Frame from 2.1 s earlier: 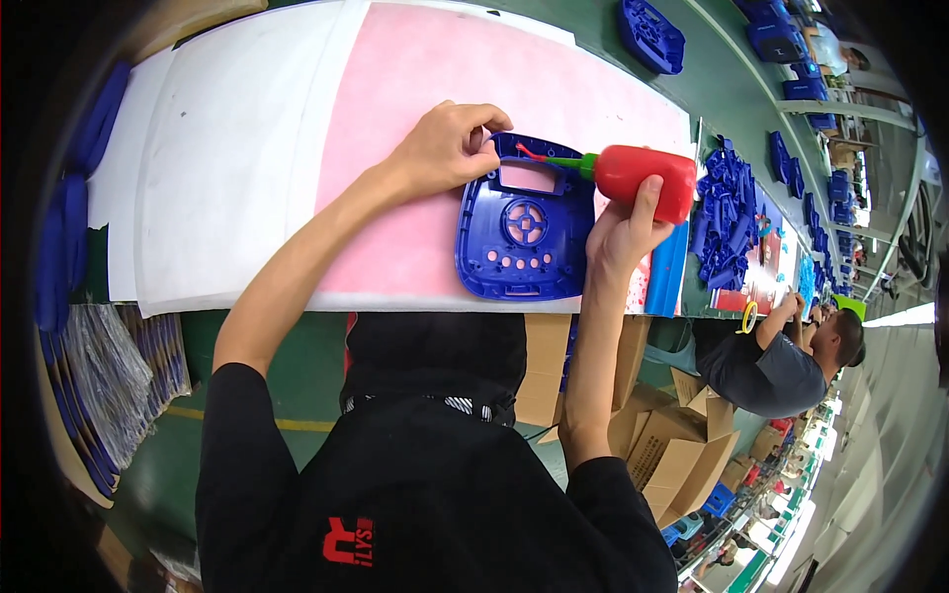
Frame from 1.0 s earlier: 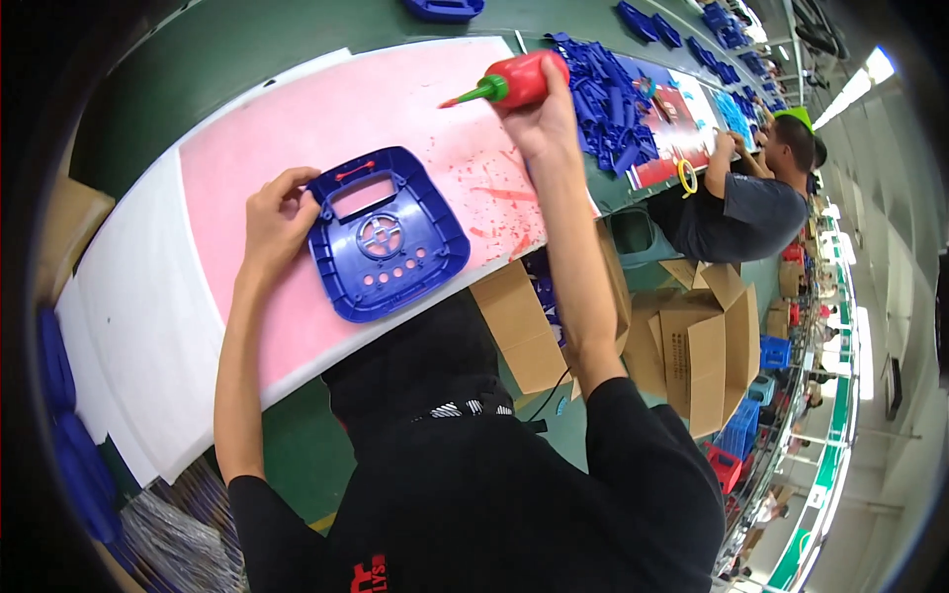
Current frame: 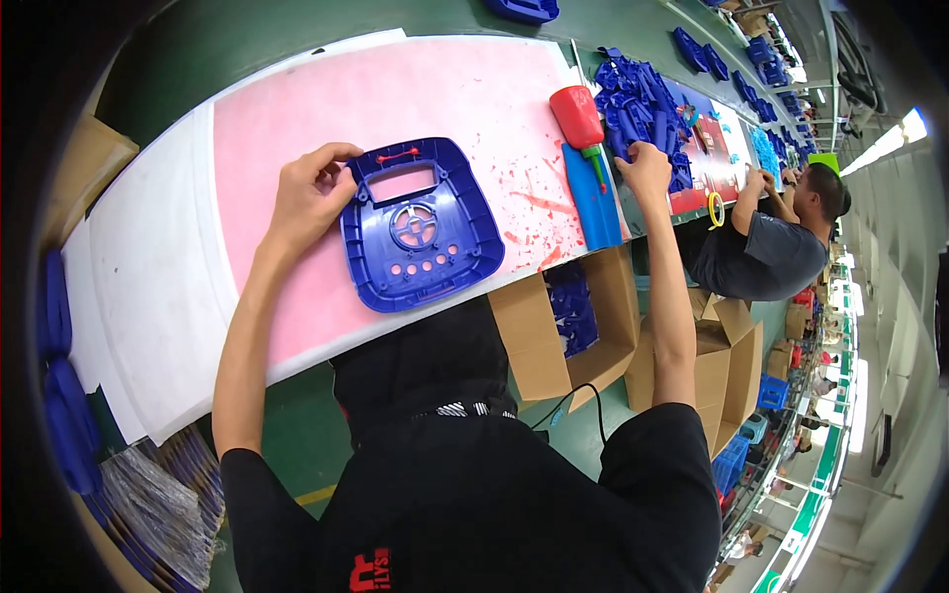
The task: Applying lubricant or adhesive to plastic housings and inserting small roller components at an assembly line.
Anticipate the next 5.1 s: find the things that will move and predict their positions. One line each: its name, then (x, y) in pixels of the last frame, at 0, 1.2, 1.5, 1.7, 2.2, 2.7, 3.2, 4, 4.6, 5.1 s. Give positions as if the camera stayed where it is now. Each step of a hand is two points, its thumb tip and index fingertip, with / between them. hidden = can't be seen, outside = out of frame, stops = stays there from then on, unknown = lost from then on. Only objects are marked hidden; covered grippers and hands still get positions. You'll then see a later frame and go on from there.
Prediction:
blue plastic housing: (418, 225) (430, 226) (425, 220) (418, 157) outside stops
small blue handle insert: hidden (394, 161) (390, 155) (425, 91) hidden hidden hidden hidden hidden hidden
left hand: (349, 177)/(359, 157) (358, 179)/(370, 148) (353, 166)/(353, 128) (290, 128)/(295, 110) (189, 459)/(195, 451) (109, 458)/(82, 473) unknown
right hand: (618, 158)/(633, 153) (437, 151)/(416, 107) (407, 175)/(393, 134) (433, 103)/(438, 83) (519, 346)/(514, 348) (494, 383)/(490, 384) (432, 342)/(430, 346) (458, 295)/(455, 294) (475, 302)/(475, 298) (490, 233)/(448, 213)

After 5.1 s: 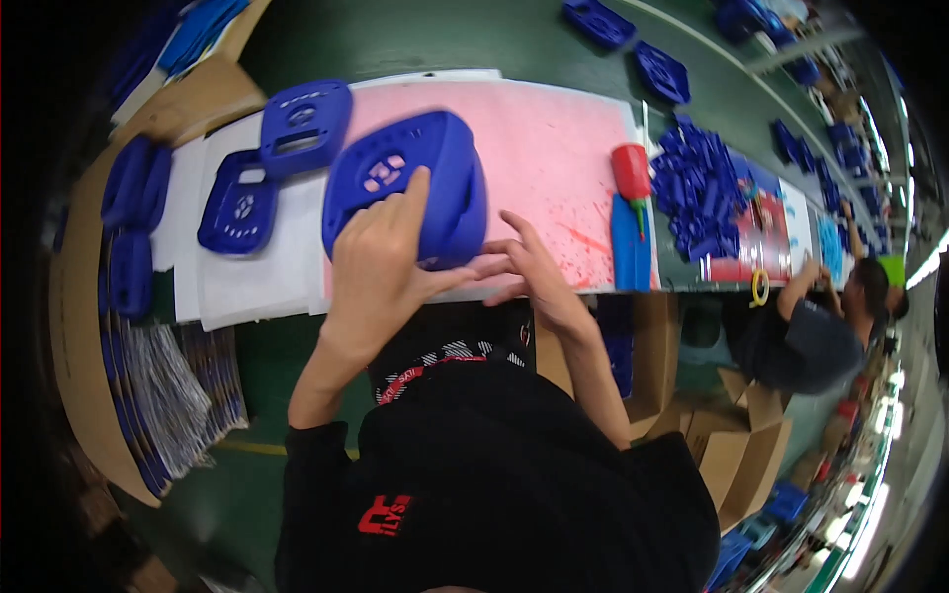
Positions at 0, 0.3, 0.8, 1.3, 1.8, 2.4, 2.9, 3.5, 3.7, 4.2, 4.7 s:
red glue bottle with green nozzle: (632, 173) (632, 173) (632, 173) (633, 176) (661, 145) (585, 229) (580, 230) (580, 239) (578, 231) (589, 142) (581, 121)
blue plastic housing: (437, 222) (534, 280) (511, 271) (501, 264) (496, 257) (472, 257) (471, 253) (481, 252) (494, 259) (500, 270) (498, 270)
blue plastic housing: (394, 178) (517, 221) (442, 125) stops
left hand: (460, 270)/(414, 167) (521, 262)/(540, 164) (488, 115)/(493, 96) (457, 203)/(457, 187) (458, 225)/(468, 210) (462, 228)/(447, 229) (462, 232)/(447, 231) (458, 234)/(445, 230) (452, 232)/(439, 230) (447, 222)/(433, 224) (445, 224)/(431, 226)
right hand: (519, 245)/(499, 227) (572, 272)/(530, 265) (544, 301)/(558, 284) (633, 167)/(669, 176) (644, 130)/(663, 142) (616, 235)/(617, 212) (606, 239)/(618, 221) (601, 253)/(623, 236) (600, 235)/(610, 227) (585, 130)/(606, 145) (698, 247)/(713, 259)

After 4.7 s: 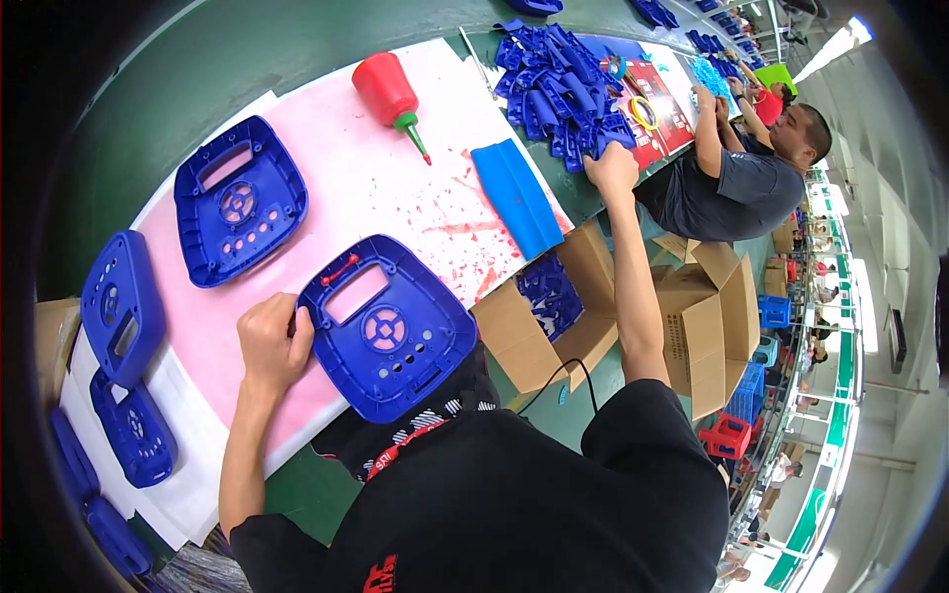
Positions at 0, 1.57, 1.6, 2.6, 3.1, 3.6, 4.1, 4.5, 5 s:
red glue bottle with green nozzle: (385, 90) (385, 90) (385, 90) (385, 90) (399, 81) (469, 54) (396, 182) (390, 191) (418, 181)
blue plastic housing: (385, 329) (342, 348) (344, 349) (312, 90) (293, 17) stops
blue plastic housing: (240, 202) (240, 202) (240, 202) (245, 198) (300, 231) (370, 274) (363, 320) stops
small blue handle insert: hidden (338, 278) (339, 278) (402, 55) hidden hidden hidden hidden hidden
left hand: (302, 309)/(291, 321) (319, 308)/(310, 311) (319, 309)/(310, 311) (221, 267)/(183, 228) (240, 284)/(215, 233) (288, 282)/(286, 259) (279, 285)/(287, 269) stops
right hand: (586, 150)/(608, 155) (373, 274)/(332, 256) (374, 273)/(331, 257) (389, 67)/(400, 68) (379, 111)/(422, 95) (458, 56)/(430, 52) (346, 208)/(366, 155) (337, 224)/(358, 160) (364, 202)/(394, 146)

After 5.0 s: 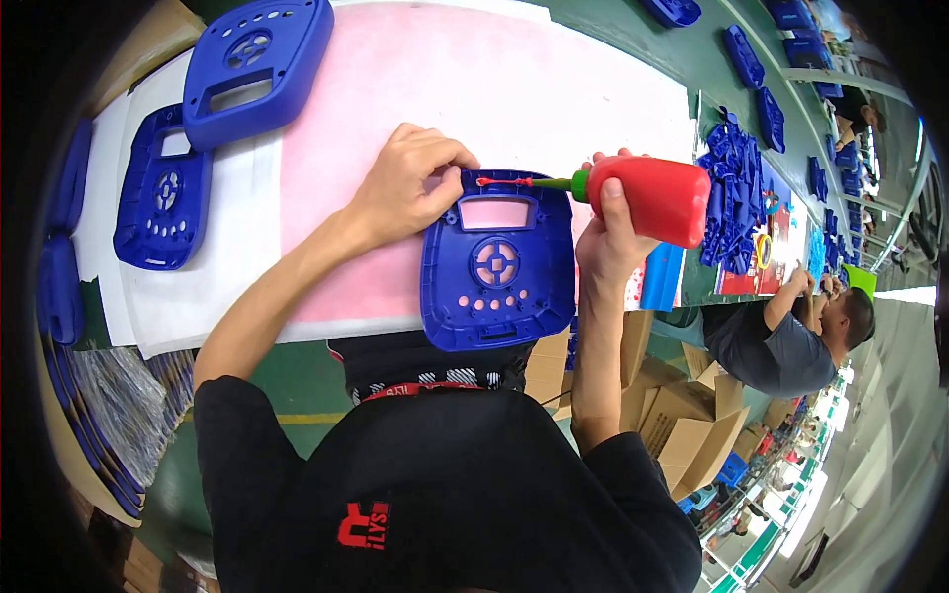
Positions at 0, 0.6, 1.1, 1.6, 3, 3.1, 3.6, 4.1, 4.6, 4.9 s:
red glue bottle with green nozzle: (644, 197) (656, 168) (664, 128) stops
blue plastic housing: (497, 262) (486, 261) (467, 258) (468, 255) (497, 265) (497, 265) (500, 267) (498, 268) (502, 261) (584, 13)
small blue handle insert: hidden hidden hidden hidden (481, 185) (481, 184) (483, 188) (503, 193) (494, 190) hidden
left hand: (457, 172)/(467, 169) (447, 170)/(459, 167) (438, 167)/(452, 162) (441, 166)/(455, 161) (451, 171)/(475, 131) (452, 169)/(476, 133) (455, 167)/(486, 139) (457, 172)/(483, 140) (457, 166)/(471, 137) (97, 173)/(95, 166)
right hand: (604, 179)/(645, 156) (649, 156)/(638, 144) (692, 133)/(707, 144) (692, 171)/(709, 176) (504, 202)/(496, 166) (507, 203)/(495, 165) (514, 213)/(493, 169) (597, 220)/(683, 140) (516, 209)/(513, 176) (627, 67)/(616, 72)

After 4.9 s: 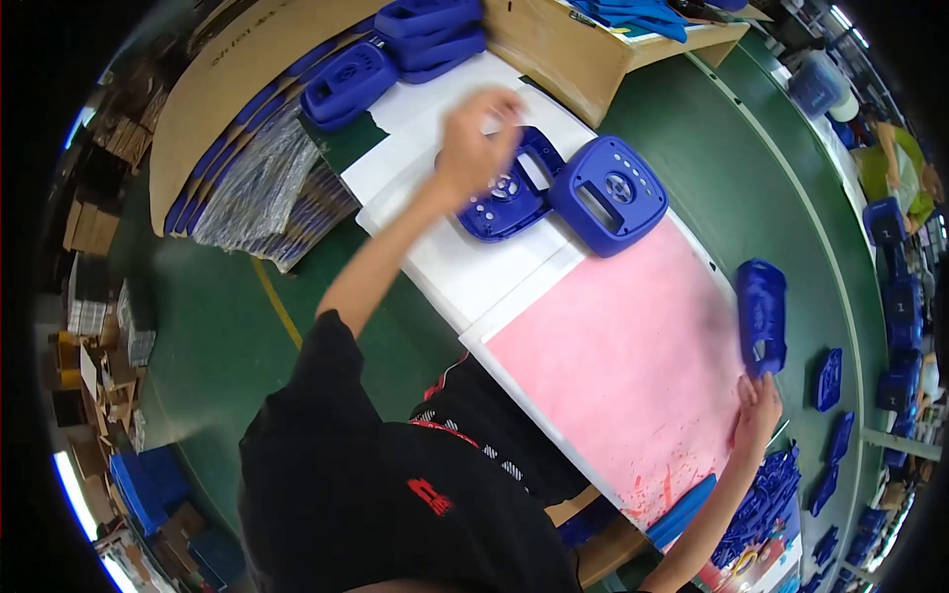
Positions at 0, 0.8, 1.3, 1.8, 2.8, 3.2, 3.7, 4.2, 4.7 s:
red glue bottle with green nozzle: (750, 425) (750, 425) (750, 425) (750, 425) (750, 425) (750, 425) (750, 425) (750, 415) (780, 470)
blue plastic housing: (506, 185) (506, 185) (506, 185) (617, 278) (570, 376) (605, 401) (623, 428) (615, 442) (615, 440)
blue plastic housing: (611, 193) (611, 193) (611, 193) (659, 205) (700, 350) (699, 341) stops
blue plastic housing: (761, 316) (795, 305) stops
blue plastic housing: (348, 80) (425, 130) (516, 197) (516, 197) (516, 197) (531, 261) (545, 198) (577, 225) (577, 225)
blue plastic housing: (426, 16) (426, 16) (436, 17) (457, 59) (483, 111) stops
left hand: (514, 119)/(517, 113) (430, 191)/(431, 132) (428, 47)/(418, 10) (443, 113)/(467, 68) (535, 431)/(557, 429) (558, 417)/(586, 418) (595, 258)/(615, 265) (634, 374)/(638, 369) (631, 372)/(634, 370)
right hand: (758, 375)/(750, 374) (564, 488)/(554, 478) (577, 481)/(568, 471) (616, 293)/(652, 217) (749, 323)/(749, 313) (669, 342)/(679, 323) (607, 441)/(624, 411) (733, 419)/(751, 429) (758, 480)/(772, 472)

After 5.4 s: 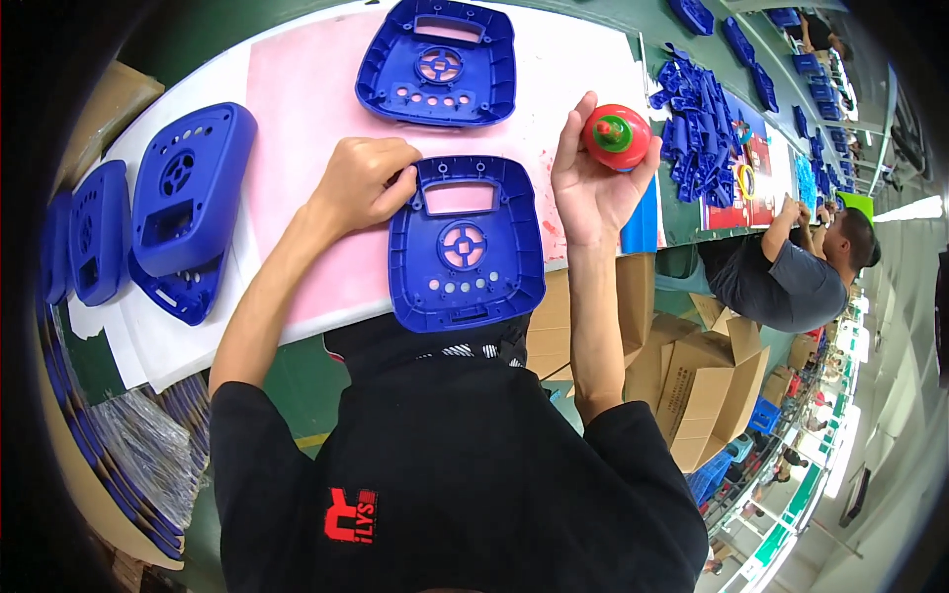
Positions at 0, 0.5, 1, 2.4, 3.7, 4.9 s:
red glue bottle with green nozzle: (617, 138) (577, 163) (575, 164) (599, 152) (619, 109) (619, 109)
left hand: (408, 171)/(409, 165) (403, 180)/(397, 172) (405, 180)/(399, 172) (390, 182)/(383, 179) (391, 177)/(387, 175) (401, 178)/(393, 174)
right hand: (666, 145)/(600, 101) (584, 156)/(571, 130) (567, 157)/(573, 133) (609, 138)/(591, 131) (717, 139)/(716, 139) (767, 168)/(772, 160)

